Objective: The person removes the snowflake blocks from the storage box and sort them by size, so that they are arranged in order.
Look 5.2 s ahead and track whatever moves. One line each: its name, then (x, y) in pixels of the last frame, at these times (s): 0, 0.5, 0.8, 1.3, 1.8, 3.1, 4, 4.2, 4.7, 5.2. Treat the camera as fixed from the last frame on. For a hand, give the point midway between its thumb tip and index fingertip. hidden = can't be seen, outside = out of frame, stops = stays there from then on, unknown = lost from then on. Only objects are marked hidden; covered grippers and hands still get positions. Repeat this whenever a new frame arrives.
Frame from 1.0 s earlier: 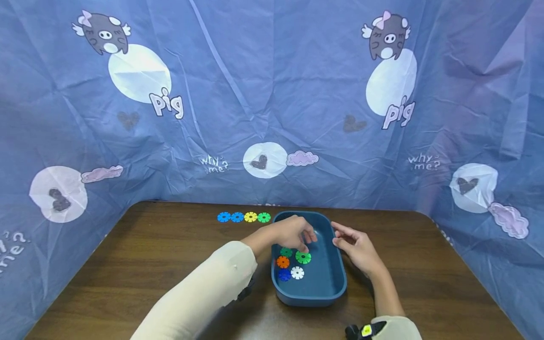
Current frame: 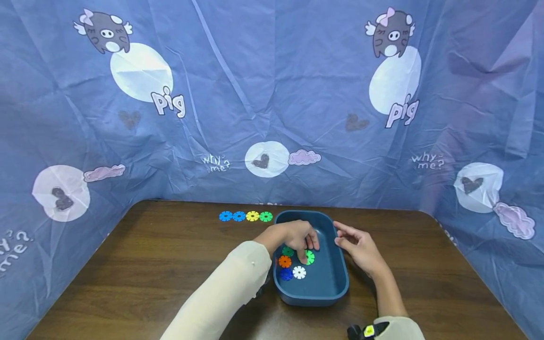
large bright green snowflake block: (307, 257) (308, 256) (309, 256) (312, 252) (304, 235) (223, 207) (212, 213) stops
left hand: (308, 252) (308, 252) (307, 250) (309, 244) (300, 228) (221, 202) (210, 210) stops

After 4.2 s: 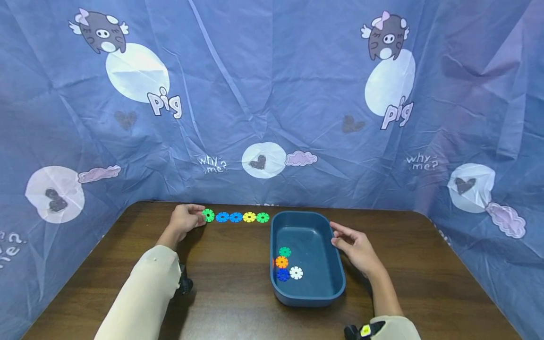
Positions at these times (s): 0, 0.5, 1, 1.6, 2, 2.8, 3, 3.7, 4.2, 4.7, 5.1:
white snowflake block: (296, 273) (296, 273) (296, 273) (296, 273) (296, 273) (296, 273) (296, 273) (296, 272) (298, 272) (305, 268) (306, 267)
left hand: (206, 213) (206, 213) (204, 213) (214, 204) (237, 204) (285, 230) (291, 241) (294, 269) (292, 271) (300, 266) (303, 262)

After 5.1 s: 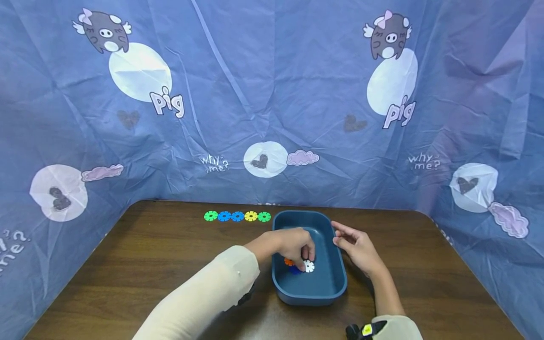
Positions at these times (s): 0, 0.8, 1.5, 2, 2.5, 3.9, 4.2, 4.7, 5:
white snowflake block: (308, 266) (310, 266) (315, 259) (303, 237) (276, 219) (197, 214) stops
left hand: (305, 261) (307, 263) (312, 253) (300, 230) (273, 214) (196, 212) stops

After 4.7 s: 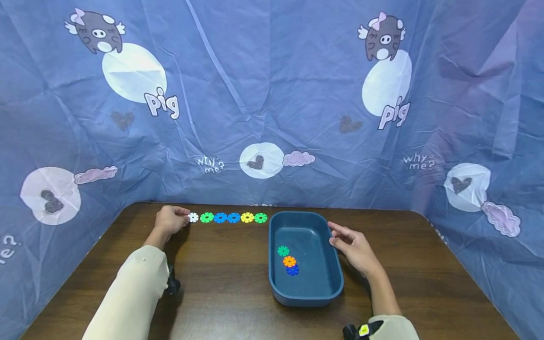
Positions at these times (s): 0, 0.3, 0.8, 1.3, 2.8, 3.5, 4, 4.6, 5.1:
orange snowflake block: (289, 262) (289, 262) (289, 262) (289, 262) (291, 261) (297, 261) (303, 264) stops
dark blue snowflake block: (292, 270) (292, 270) (292, 270) (292, 270) (292, 270) (300, 269) (307, 270) (307, 270) (312, 269)
left hand: (191, 215) (193, 213) (195, 210) (220, 203) (292, 258) (297, 263) (304, 258) (301, 258) (302, 254)

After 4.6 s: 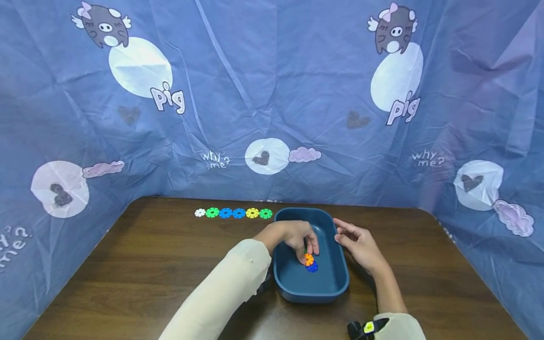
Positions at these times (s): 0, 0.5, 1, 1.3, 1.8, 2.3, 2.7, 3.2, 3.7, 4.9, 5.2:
orange snowflake block: (308, 259) (310, 259) (310, 241) (291, 224) (252, 205) (212, 199) (194, 204) (185, 211) (188, 212) hidden hidden
left hand: (306, 254) (307, 251) (305, 234) (287, 217) (248, 201) (210, 196) (194, 201) (186, 207) (187, 209) (215, 194) (237, 195)

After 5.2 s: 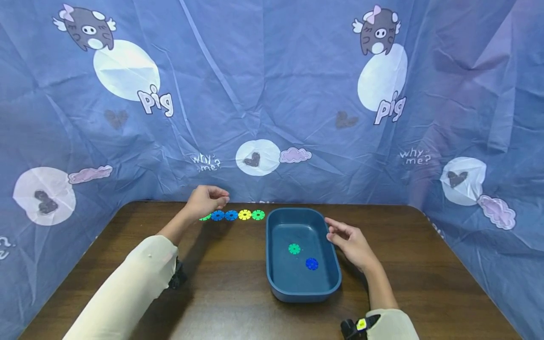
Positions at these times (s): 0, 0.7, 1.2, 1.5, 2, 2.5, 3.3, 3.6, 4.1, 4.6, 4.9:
dark blue snowflake block: (312, 263) (312, 263) (312, 263) (312, 263) (312, 264) (312, 264) (313, 266) (314, 264) (295, 234) (255, 205) (228, 199)
left hand: (228, 197) (274, 218) (297, 243) (306, 253) (310, 258) (310, 259) (309, 260) (309, 254) (290, 227) (250, 201) (225, 196)

